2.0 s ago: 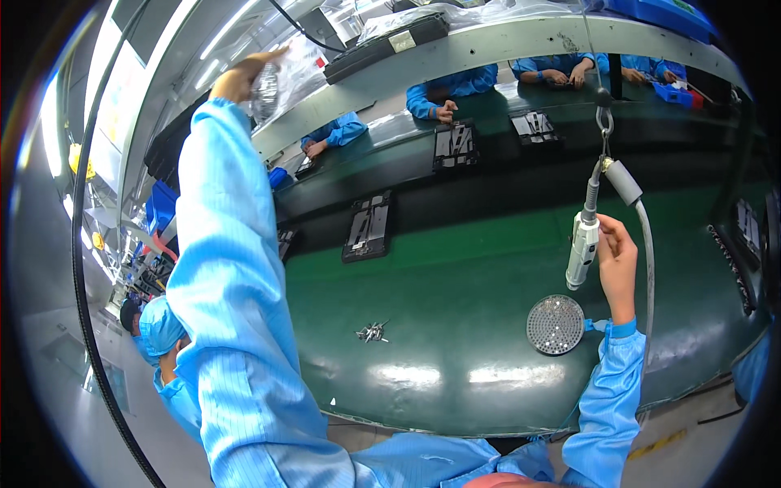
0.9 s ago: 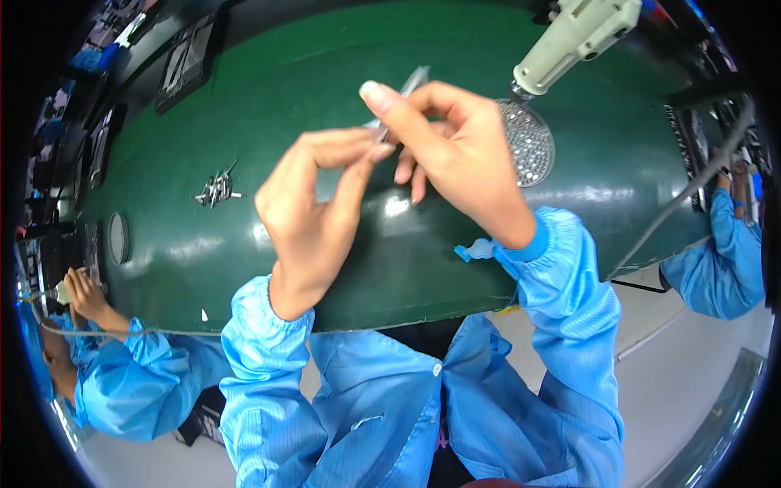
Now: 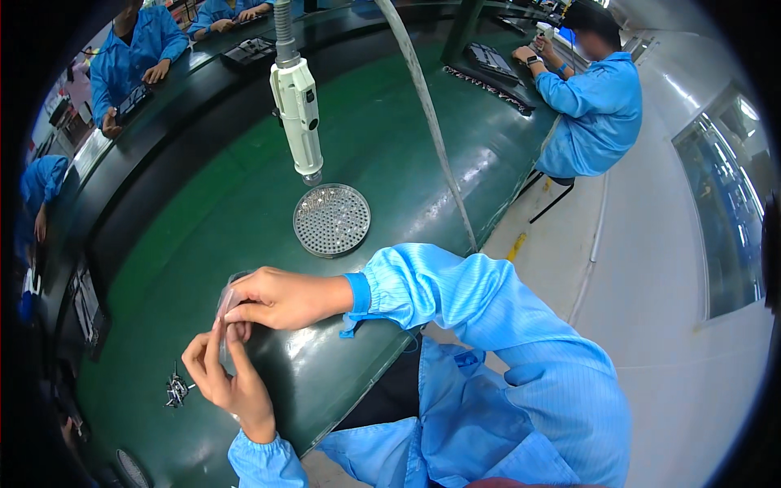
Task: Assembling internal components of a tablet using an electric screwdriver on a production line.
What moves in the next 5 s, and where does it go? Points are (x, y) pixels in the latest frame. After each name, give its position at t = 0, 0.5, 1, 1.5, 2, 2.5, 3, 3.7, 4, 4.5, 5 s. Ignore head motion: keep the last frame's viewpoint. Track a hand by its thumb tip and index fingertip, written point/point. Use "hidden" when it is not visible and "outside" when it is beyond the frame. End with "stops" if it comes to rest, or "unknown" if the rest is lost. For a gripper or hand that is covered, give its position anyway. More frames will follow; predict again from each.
clear plastic parts bag with white label: (229, 311) (218, 316) (236, 325) (238, 325) (250, 336) (248, 359) (249, 367) (159, 443) (167, 440) (174, 434) (178, 428)
left hand: (228, 336)/(217, 323) (242, 324)/(237, 315) (281, 327)/(275, 323) (281, 326)/(275, 329) (268, 325)/(286, 331) (246, 334)/(252, 352) (263, 360)/(210, 331) (168, 451)/(134, 421) (167, 457)/(144, 421) (161, 450)/(134, 406) (167, 441)/(152, 407)
right hand: (229, 322)/(231, 329) (240, 312)/(246, 312) (262, 316)/(271, 316) (267, 305)/(291, 309) (269, 291)/(287, 307) (260, 315)/(270, 296) (265, 313)/(244, 277) (269, 358)/(247, 338) (269, 356)/(251, 339) (269, 354)/(252, 339) (270, 349)/(254, 337)

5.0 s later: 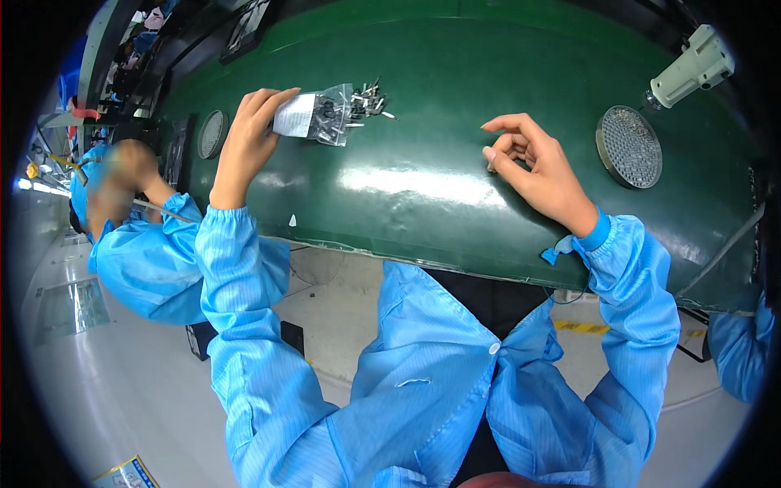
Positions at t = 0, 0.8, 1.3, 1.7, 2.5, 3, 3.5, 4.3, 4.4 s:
white electric screwdriver: (692, 68) (692, 68) (692, 68) (692, 68) (692, 68) (694, 61) (695, 55) (662, 45) (677, 56)
left hand: (271, 127)/(296, 87) (284, 107)/(269, 119) (293, 100)/(291, 101) (346, 104)/(313, 84) (366, 97)/(348, 68) (387, 91)/(372, 61) (353, 80)/(342, 79) (320, 90)/(315, 94) (337, 85)/(331, 91)
right hand: (489, 155)/(486, 130) (489, 155)/(485, 131) (491, 152)/(488, 131) (490, 154)/(488, 133) (665, 91)/(685, 129) (651, 44)/(679, 48) (654, 54)/(684, 51) (617, 48)/(641, 54) (633, 56)/(656, 65)

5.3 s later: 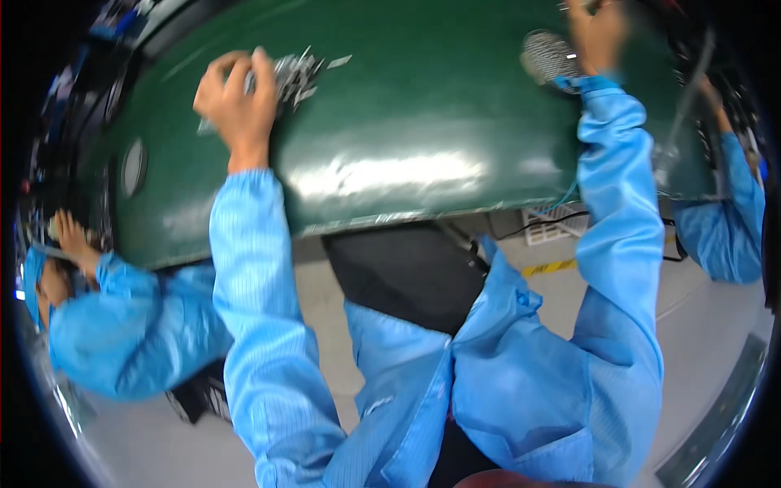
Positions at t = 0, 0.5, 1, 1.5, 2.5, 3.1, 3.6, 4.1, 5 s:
white electric screwdriver: (586, 5) outside outside outside outside outside outside stops
left hand: (262, 56)/(255, 63) (265, 64)/(258, 65) (265, 57)/(259, 57) (242, 72)/(237, 69) (269, 89)/(274, 88) (419, 48)/(422, 49) (413, 50)/(401, 67) (426, 61)/(402, 93) (445, 66)/(418, 95)
right hand: outside outside outside outside (527, 1)/outside outside (603, 20)/(590, 42) (562, 23)/(576, 47) (571, 21)/(587, 49)

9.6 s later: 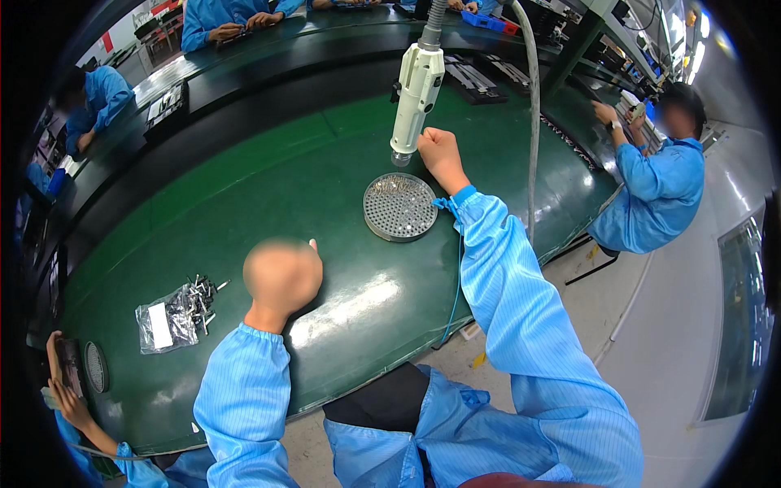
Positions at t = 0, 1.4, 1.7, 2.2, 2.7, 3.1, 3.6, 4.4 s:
white electric screwdriver: (416, 101) (416, 101) (416, 101) (416, 101) (388, 161) (416, 144) (437, 128) (425, 169)
black tablet chassis with silver panels: (473, 78) (449, 81) (459, 86) (226, 126) (337, 340) (356, 333) stops
right hand: (408, 133)/(431, 152) (462, 131)/(461, 153) (467, 137)/(468, 159) (462, 99)/(461, 120) (347, 125)/(335, 105) (373, 116)/(372, 83) (402, 125)/(383, 127) (391, 147)/(383, 144)

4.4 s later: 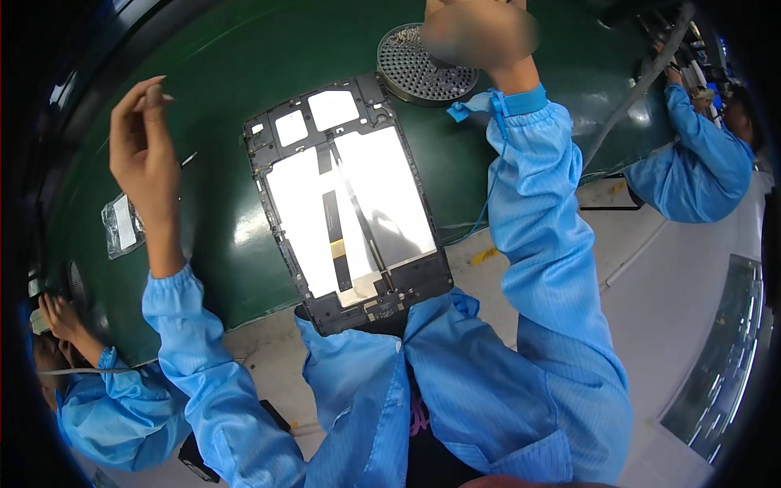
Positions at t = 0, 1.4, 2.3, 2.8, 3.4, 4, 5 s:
white electric screwdriver: (473, 15) outside (158, 145) (180, 137) (182, 136) (185, 130) (179, 137)
left hand: (153, 97)/(154, 79) (242, 118)/(250, 107) (262, 148)/(268, 137) (254, 138)/(263, 125) (265, 143)/(260, 124) (266, 146)/(260, 128) (246, 129)/(252, 119)
right hand: outside outside (173, 44)/(163, 52) (193, 26)/(179, 42) (196, 21)/(181, 40) (201, 9)/(181, 29) (194, 29)/(178, 39)

